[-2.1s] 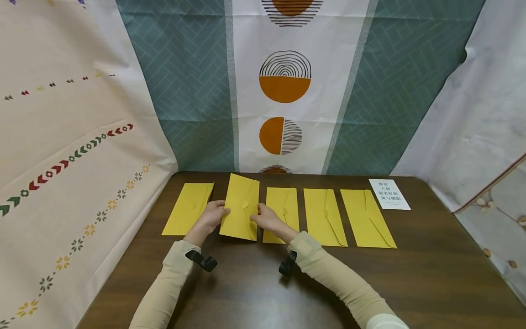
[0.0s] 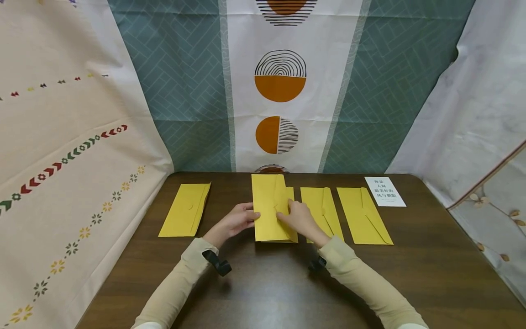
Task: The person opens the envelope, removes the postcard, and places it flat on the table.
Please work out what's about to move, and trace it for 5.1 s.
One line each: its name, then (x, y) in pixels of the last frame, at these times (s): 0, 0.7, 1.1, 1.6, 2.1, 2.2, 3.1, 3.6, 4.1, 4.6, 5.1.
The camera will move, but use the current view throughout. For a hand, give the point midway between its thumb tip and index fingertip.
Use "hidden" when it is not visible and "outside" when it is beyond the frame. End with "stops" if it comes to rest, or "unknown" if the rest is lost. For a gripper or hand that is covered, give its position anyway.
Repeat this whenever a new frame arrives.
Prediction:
yellow envelope: (272, 208) (275, 210) (274, 210) (276, 211) (277, 210) (278, 210) (280, 211) (281, 210) (282, 208) (284, 204) (283, 203)
left hand: (260, 210) (262, 211) (260, 211) (259, 212) (261, 211) (262, 211) (264, 210) (264, 209) (267, 212) (275, 218) (271, 215)
right hand: (280, 213) (288, 205) (291, 205) (296, 207) (302, 201) (302, 200) (294, 207) (290, 208) (291, 208) (293, 203) (295, 208)

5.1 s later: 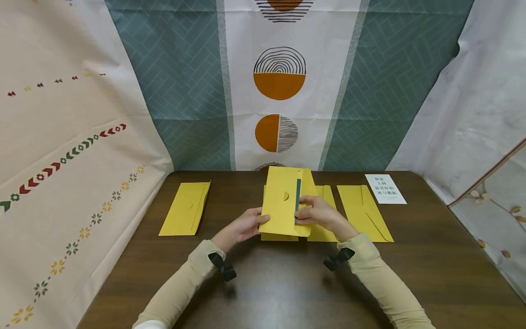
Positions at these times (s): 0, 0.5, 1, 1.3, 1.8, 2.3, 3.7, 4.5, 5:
yellow envelope: (283, 201) (280, 197) (277, 196) (276, 194) (273, 195) (266, 193) (253, 195) (241, 202) (237, 204)
dark green postcard: (298, 199) (297, 194) (297, 193) (300, 191) (301, 191) (303, 189) (319, 187) (336, 184) (355, 183)
left hand: (271, 214) (268, 215) (264, 213) (263, 211) (257, 210) (248, 209) (235, 212) (224, 217) (217, 221)
right hand: (295, 206) (297, 203) (305, 201) (309, 198) (315, 196) (318, 197) (333, 198) (348, 196) (368, 195)

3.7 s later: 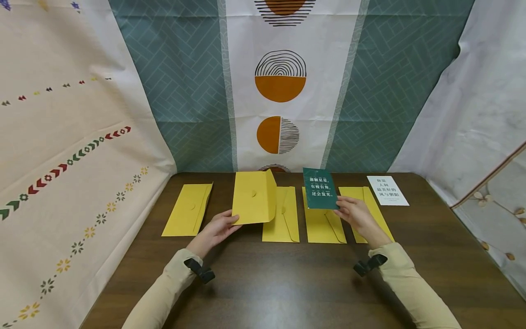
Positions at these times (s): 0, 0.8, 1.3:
yellow envelope: (254, 196) (243, 203) (238, 205)
dark green postcard: (320, 188) (337, 186) (356, 184)
left hand: (236, 213) (225, 217) (219, 222)
right hand: (334, 199) (349, 198) (369, 196)

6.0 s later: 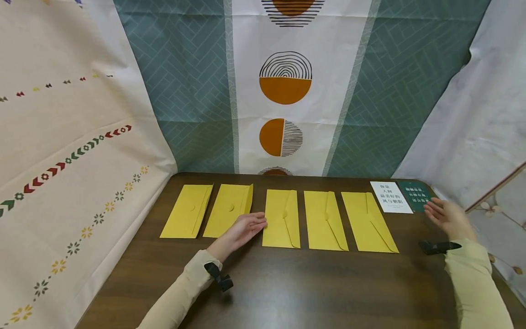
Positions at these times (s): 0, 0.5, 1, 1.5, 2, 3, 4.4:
left hand: (260, 217) (262, 216) (263, 216) (262, 216) (262, 216) (266, 218) (274, 216)

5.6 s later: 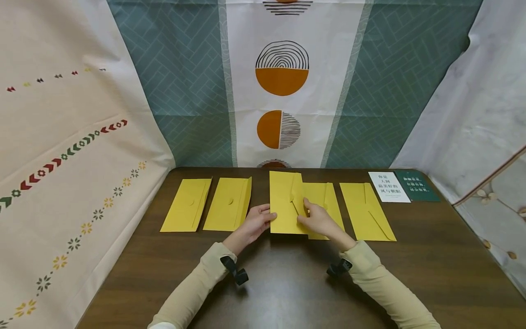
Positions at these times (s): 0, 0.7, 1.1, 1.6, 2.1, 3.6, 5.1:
right hand: (300, 207) (301, 207) (300, 205) (303, 206) (310, 200) (300, 209) (307, 204)

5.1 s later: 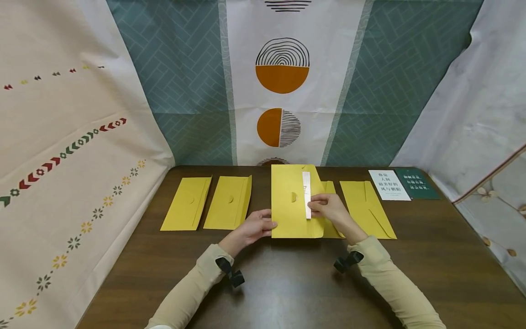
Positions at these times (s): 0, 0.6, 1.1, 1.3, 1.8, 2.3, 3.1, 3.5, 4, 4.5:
yellow envelope: (292, 201) (288, 198) (285, 199) (284, 199) (285, 199) (282, 199) (281, 196) (281, 198) (280, 198) (278, 202)
white postcard with red characters: (307, 194) (307, 195) (307, 193) (307, 193) (307, 193) (307, 195) (316, 184) (322, 184) (329, 182) (343, 182)
left hand: (276, 218) (273, 214) (273, 220) (273, 220) (272, 221) (266, 222) (263, 217) stops
right hand: (307, 202) (312, 202) (312, 200) (312, 200) (313, 200) (314, 201) (329, 193) (334, 192) (340, 191) (354, 191)

